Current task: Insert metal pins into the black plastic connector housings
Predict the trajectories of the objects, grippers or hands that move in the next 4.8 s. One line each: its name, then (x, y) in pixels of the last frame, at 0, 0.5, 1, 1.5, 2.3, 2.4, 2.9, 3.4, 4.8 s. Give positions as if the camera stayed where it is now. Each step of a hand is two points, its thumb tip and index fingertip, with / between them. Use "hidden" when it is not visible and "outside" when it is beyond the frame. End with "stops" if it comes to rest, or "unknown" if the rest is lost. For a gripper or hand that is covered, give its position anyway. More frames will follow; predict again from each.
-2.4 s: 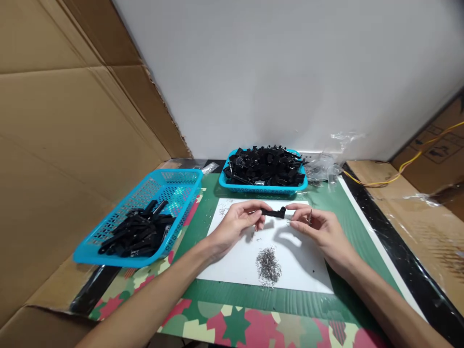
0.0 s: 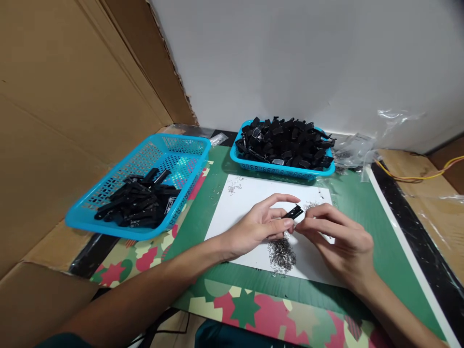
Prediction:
black plastic connector housing: (290, 216) (286, 211) (292, 208) (299, 208) (297, 211) (298, 210) (303, 218) (296, 218) (286, 220)
thin metal insertion tool: hidden hidden hidden (328, 249) (329, 245) (330, 245) (333, 255) (319, 245) (316, 253)
left hand: (299, 221)/(302, 204) (296, 221)/(296, 196) (288, 209)/(298, 196) (294, 218)/(301, 199) (293, 214)/(303, 207) (293, 212)/(303, 208) (296, 216)/(307, 211) (293, 226)/(293, 218) (288, 225)/(293, 220)
right hand: (304, 226)/(296, 231) (297, 225)/(296, 227) (303, 223)/(301, 226) (304, 227)/(299, 234) (307, 224)/(295, 226) (311, 223)/(296, 225) (320, 224)/(298, 227) (312, 221)/(299, 221) (304, 227)/(289, 225)

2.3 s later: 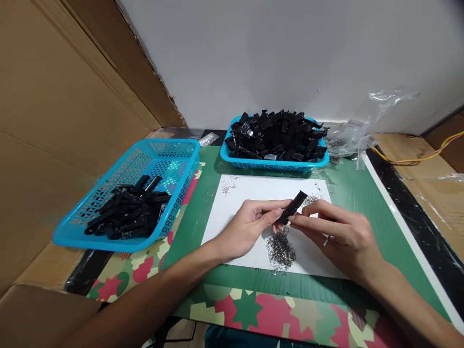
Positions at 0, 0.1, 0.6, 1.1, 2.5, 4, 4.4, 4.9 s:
black plastic connector housing: (292, 208) (293, 207) (299, 215) (292, 215) (283, 217) (289, 217) stops
thin metal insertion tool: (326, 240) (328, 240) (331, 250) (317, 240) (315, 248) (304, 198) (304, 203) (305, 199)
left hand: (288, 211)/(298, 203) (288, 209)/(298, 203) (291, 213)/(303, 206) (289, 223)/(289, 215) (284, 222)/(289, 216) (287, 222)/(289, 223) (288, 223)/(289, 221) (288, 225)/(289, 226)
right hand: (304, 220)/(291, 224) (307, 219)/(292, 223) (317, 219)/(294, 225) (308, 216)/(296, 217) (301, 222)/(286, 222) (292, 203)/(296, 211) (292, 207)/(297, 215) (293, 203)/(297, 212)

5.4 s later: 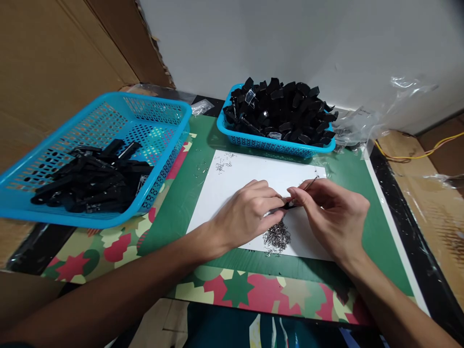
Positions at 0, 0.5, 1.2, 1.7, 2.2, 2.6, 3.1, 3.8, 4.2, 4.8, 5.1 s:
black plastic connector housing: (286, 205) (287, 205) (280, 169) (281, 169) (295, 176) (298, 181) (297, 175) (293, 180) (293, 182) (297, 189) (297, 188)
thin metal insertion tool: (310, 184) (312, 186) hidden hidden hidden (300, 209) (314, 209) (313, 218) (309, 221) (304, 223) (311, 223)
left hand: (284, 209)/(284, 210) (284, 209)/(286, 207) (276, 177)/(270, 171) (281, 189)/(287, 190) (290, 194)/(288, 202) (289, 190)/(281, 207) (281, 189)/(290, 196) (275, 198)/(288, 193) (275, 196)/(286, 196) stops
right hand: (293, 190)/(299, 199) (298, 188)/(302, 198) (290, 200)/(286, 202) (292, 196)/(289, 202) (295, 194)/(289, 196) (307, 199)/(293, 200) (307, 197)/(300, 198) (302, 202)/(296, 202) (301, 204)/(294, 206) (298, 203)/(289, 209) (298, 205)/(290, 209)

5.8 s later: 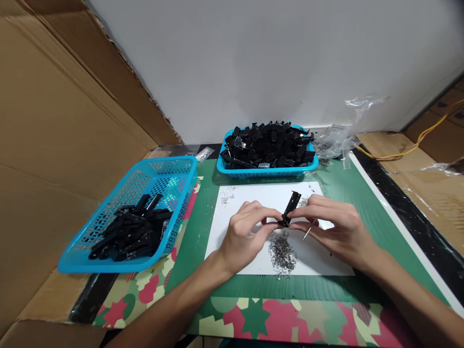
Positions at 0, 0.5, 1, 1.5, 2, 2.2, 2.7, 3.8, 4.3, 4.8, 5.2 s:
black plastic connector housing: (290, 208) (288, 205) (286, 206) (289, 210) (288, 207) (290, 208) (284, 219) (287, 224) (283, 222) (257, 162) (274, 112)
thin metal insertion tool: (309, 230) (306, 235) (304, 240) (304, 243) (300, 236) (302, 232) (298, 230) (296, 204) (292, 207) (321, 192) hidden
left hand: (277, 221)/(282, 220) (277, 220)/(281, 219) (277, 221)/(282, 221) (277, 221)/(283, 222) (274, 220)/(281, 220) (277, 221)/(282, 219) (283, 226)/(283, 218) (284, 231)/(285, 227) (282, 228)/(282, 228) (250, 169)/(248, 162) (264, 104)/(264, 104)
right hand: (295, 222)/(290, 221) (295, 224)/(288, 222) (295, 224)/(289, 229) (293, 227)/(285, 232) (294, 222)/(286, 223) (298, 221)/(289, 219) (296, 221)/(290, 225) (290, 211)/(289, 217) (289, 214)/(285, 222) (315, 201)/(309, 198) (296, 214)/(286, 222)

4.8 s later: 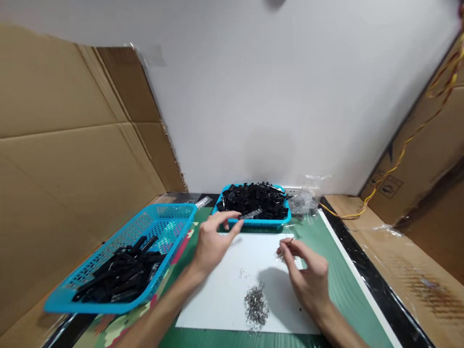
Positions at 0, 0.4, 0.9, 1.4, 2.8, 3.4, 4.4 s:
black plastic connector housing: (246, 216) (262, 181) (271, 179) (266, 214) (254, 244) (257, 245) (269, 249)
left hand: (241, 221)/(240, 215) (255, 176)/(255, 175) (266, 178)/(268, 176) (261, 219)/(261, 212) (251, 250)/(252, 246) (256, 253)/(260, 250) (268, 267)/(272, 268)
right hand: (284, 249)/(280, 247) (271, 261)/(264, 267) (276, 253)/(268, 258) (304, 236)/(297, 240) (287, 263)/(282, 266) (289, 267)/(288, 270) (271, 260)/(272, 267)

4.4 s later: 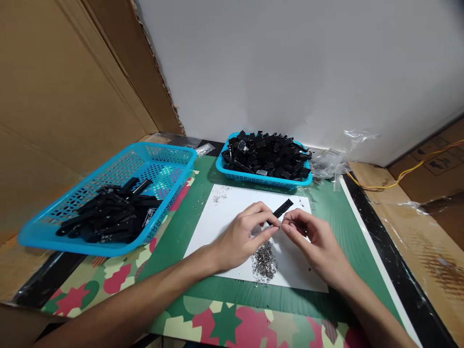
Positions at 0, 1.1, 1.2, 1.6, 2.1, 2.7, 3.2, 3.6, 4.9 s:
black plastic connector housing: (281, 210) (278, 228) (278, 228) (278, 228) (278, 228) (277, 226) (277, 226) (279, 225) (294, 118)
thin metal insertion tool: hidden hidden hidden hidden hidden hidden (312, 205) (299, 210) hidden
left hand: (279, 229)/(281, 230) (278, 235)/(285, 232) (278, 236)/(284, 232) (278, 238)/(283, 231) (276, 235)/(283, 230) (273, 233)/(280, 229) (271, 234)/(280, 229) (271, 233)/(280, 228) (300, 115)/(293, 122)
right hand: (284, 223)/(283, 229) (291, 228)/(287, 230) (291, 228)/(287, 230) (292, 228)/(288, 232) (288, 225)/(287, 231) (288, 222)/(286, 231) (302, 209)/(298, 213) (291, 213)/(290, 219) (282, 216)/(275, 223)

